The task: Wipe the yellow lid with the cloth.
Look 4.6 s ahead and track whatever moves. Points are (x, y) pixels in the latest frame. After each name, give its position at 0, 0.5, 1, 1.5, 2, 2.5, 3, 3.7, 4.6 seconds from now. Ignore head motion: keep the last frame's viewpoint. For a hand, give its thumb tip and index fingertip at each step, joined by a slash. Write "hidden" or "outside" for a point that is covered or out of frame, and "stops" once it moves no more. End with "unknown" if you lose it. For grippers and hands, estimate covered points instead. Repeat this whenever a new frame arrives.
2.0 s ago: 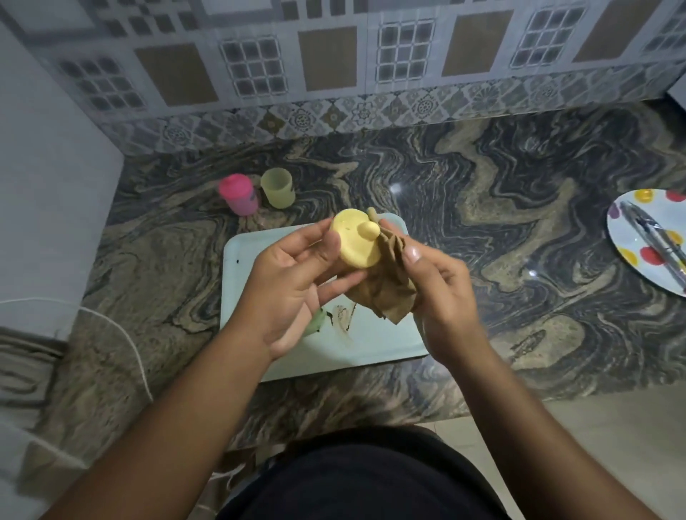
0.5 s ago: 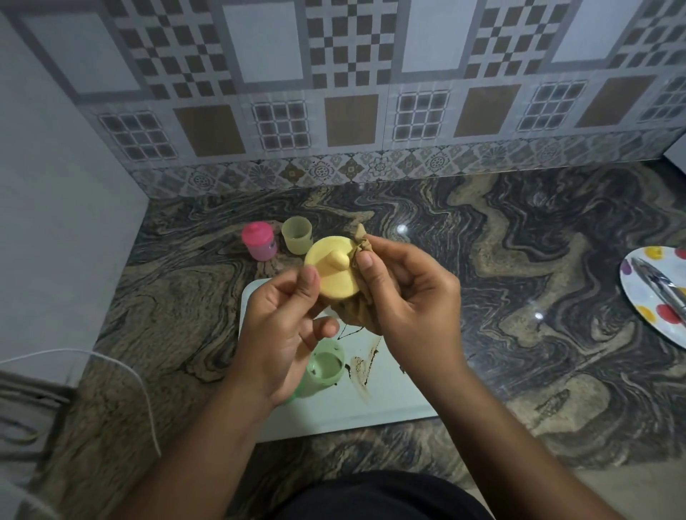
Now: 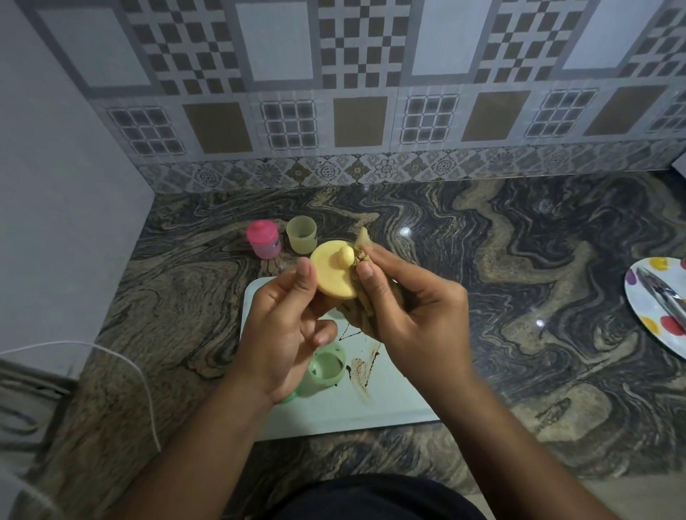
yellow lid: (336, 269) (334, 273) (331, 267) (327, 272) (328, 267) (325, 276) (338, 282) (299, 260) (306, 225)
brown cloth: (366, 292) (363, 289) (359, 284) (356, 287) (356, 290) (353, 295) (362, 299) (334, 252) (326, 217)
left hand: (312, 260)/(348, 266) (309, 256)/(345, 262) (304, 254)/(340, 263) (295, 246)/(338, 255) (303, 254)/(335, 254) (299, 254)/(336, 257) (322, 278)/(326, 264) (288, 257)/(287, 245) (301, 221)/(297, 218)
right hand: (368, 272)/(368, 250) (366, 270)/(362, 254) (364, 265)/(359, 250) (360, 265)/(357, 250) (362, 265)/(357, 251) (356, 272)/(352, 257) (363, 265)/(359, 248) (336, 263)/(341, 238) (324, 218)/(328, 206)

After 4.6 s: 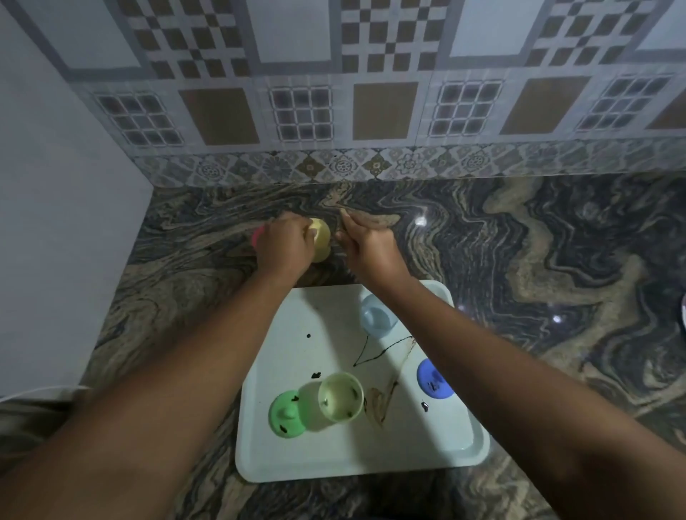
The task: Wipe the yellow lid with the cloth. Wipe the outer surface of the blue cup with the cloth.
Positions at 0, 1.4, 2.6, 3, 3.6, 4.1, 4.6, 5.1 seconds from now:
yellow lid: (318, 233) (315, 246) hidden hidden hidden hidden hidden hidden
brown cloth: (342, 227) (412, 273) (411, 311) (427, 296) (448, 308) (449, 308) (434, 308) (439, 316)
translucent blue cup: (376, 315) (384, 323) (368, 319) (380, 310) (399, 304) (396, 299) (392, 310) (397, 323)
left hand: (313, 230)/(309, 224) (376, 321)/(379, 303) (357, 268)/(365, 268) (352, 274)/(359, 261) (362, 269)/(368, 253) (369, 268)/(380, 252) (385, 260)/(394, 237) (402, 269)/(396, 255)
right hand: (340, 230)/(344, 213) (417, 280)/(410, 292) (366, 358)/(407, 266) (381, 342)/(420, 257) (381, 342)/(435, 262) (387, 339)/(456, 259) (372, 333)/(446, 260) (372, 347)/(442, 268)

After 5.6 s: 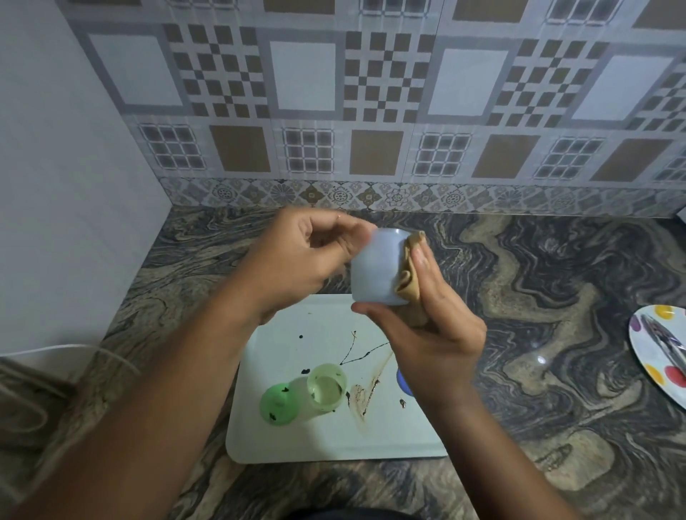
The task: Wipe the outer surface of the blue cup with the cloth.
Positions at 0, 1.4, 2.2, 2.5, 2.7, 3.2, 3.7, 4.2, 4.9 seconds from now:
brown cloth: (409, 281) (415, 272) (423, 274) (409, 274) (416, 273) (400, 273) (397, 275) (390, 278) (379, 272)
translucent blue cup: (381, 266) (377, 257) (385, 255) (374, 265) (380, 260) (370, 266) (368, 270) (362, 277) (356, 272)
left hand: (370, 234)/(378, 230) (359, 232)/(371, 225) (361, 231)/(372, 221) (374, 232)/(375, 220) (364, 234)/(369, 229) (369, 238)/(371, 232) (373, 244)/(369, 228) (372, 243)/(372, 239) (358, 247)/(358, 245)
right hand: (362, 300)/(420, 253) (363, 290)/(414, 235) (369, 304)/(399, 247) (357, 299)/(408, 242) (364, 292)/(416, 235) (352, 300)/(411, 241) (350, 303)/(405, 243) (345, 310)/(403, 249) (353, 295)/(386, 247)

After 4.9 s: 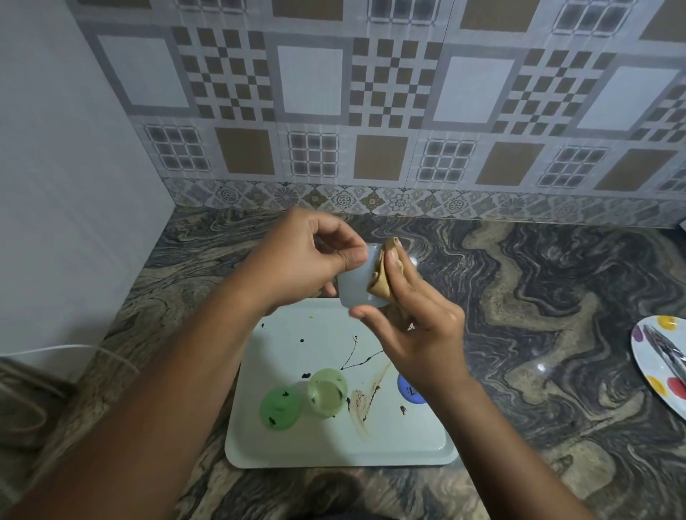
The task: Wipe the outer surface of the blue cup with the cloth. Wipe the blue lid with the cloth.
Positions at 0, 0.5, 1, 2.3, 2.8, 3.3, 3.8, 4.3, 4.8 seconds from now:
brown cloth: (384, 279) (391, 275) (384, 257) (432, 317) (440, 371) (439, 388) (409, 354) (405, 339) (403, 340)
translucent blue cup: (360, 278) (346, 265) (349, 257) (346, 264) stops
blue lid: (409, 388) (409, 388) (409, 388) (409, 388) (423, 389) (422, 348) (390, 317) (381, 314) (379, 311)
left hand: (363, 253)/(363, 252) (348, 269)/(347, 269) (348, 267)/(346, 278) (406, 345)/(407, 326) (416, 378)/(420, 371) (410, 338)/(414, 320) (388, 330)/(379, 288) (370, 321)/(370, 288) (362, 312)/(369, 285)
right hand: (357, 302)/(391, 254) (388, 290)/(392, 267) (378, 266)/(381, 254) (426, 328)/(429, 310) (439, 382)/(438, 362) (450, 352)/(440, 336) (416, 330)/(407, 308) (407, 315)/(400, 288) (406, 314)/(399, 291)

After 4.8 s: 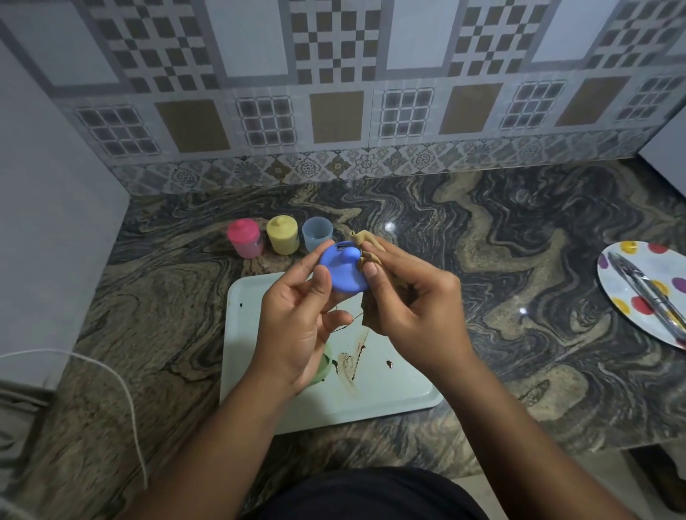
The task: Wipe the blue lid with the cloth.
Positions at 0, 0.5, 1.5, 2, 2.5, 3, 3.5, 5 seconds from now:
brown cloth: (372, 292) (369, 285) (366, 284) (366, 293) (372, 257) (366, 243) (360, 243) (358, 251)
blue lid: (344, 267) (341, 264) (339, 268) (340, 263) (341, 249) (337, 255) (332, 258) (329, 260)
left hand: (328, 270)/(334, 244) (331, 267)/(333, 240) (325, 270)/(327, 237) (320, 255)/(338, 240) (338, 258)/(358, 239) (334, 260)/(350, 247) (320, 260)/(344, 257) (300, 246)/(336, 240)
right hand: (372, 266)/(363, 244) (369, 270)/(363, 246) (369, 266)/(359, 240) (366, 271)/(357, 247) (372, 263)/(366, 237) (368, 262)/(362, 237) (364, 263)/(356, 238) (359, 265)/(351, 236)

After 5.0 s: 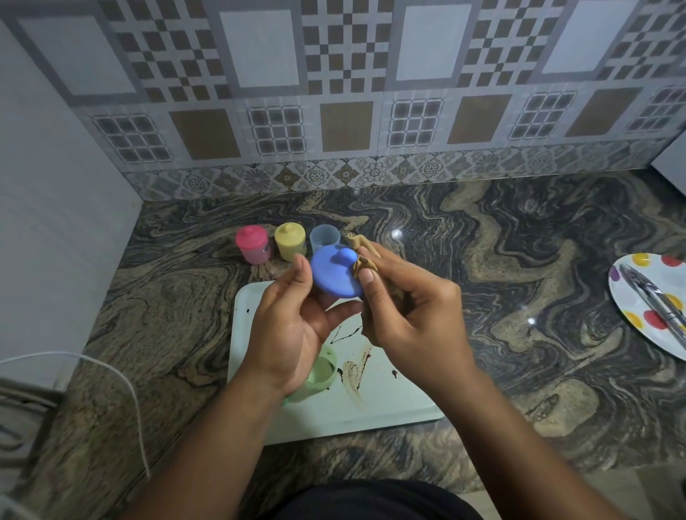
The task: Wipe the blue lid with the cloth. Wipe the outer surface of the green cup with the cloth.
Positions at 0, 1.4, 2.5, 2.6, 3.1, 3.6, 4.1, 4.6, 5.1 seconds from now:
brown cloth: (366, 262) (360, 256) (369, 306) (375, 301) (367, 239) (354, 215) (357, 219) (359, 221) (347, 326)
blue lid: (337, 270) (331, 268) (339, 280) (328, 274) (319, 252) (326, 228) (331, 232) (326, 234) (326, 234)
left hand: (308, 256)/(344, 250) (326, 273)/(343, 259) (338, 279)/(335, 262) (326, 271)/(325, 258) (317, 245)/(315, 238) (324, 224)/(317, 220) (330, 231)/(325, 225) (333, 217)/(325, 200) (324, 377)/(320, 357)
right hand: (367, 276)/(359, 246) (361, 267)/(353, 244) (371, 266)/(357, 253) (382, 262)/(366, 249) (367, 257)/(365, 237) (354, 229)/(354, 213) (355, 223)/(354, 223) (366, 221)/(363, 214) (352, 327)/(344, 312)

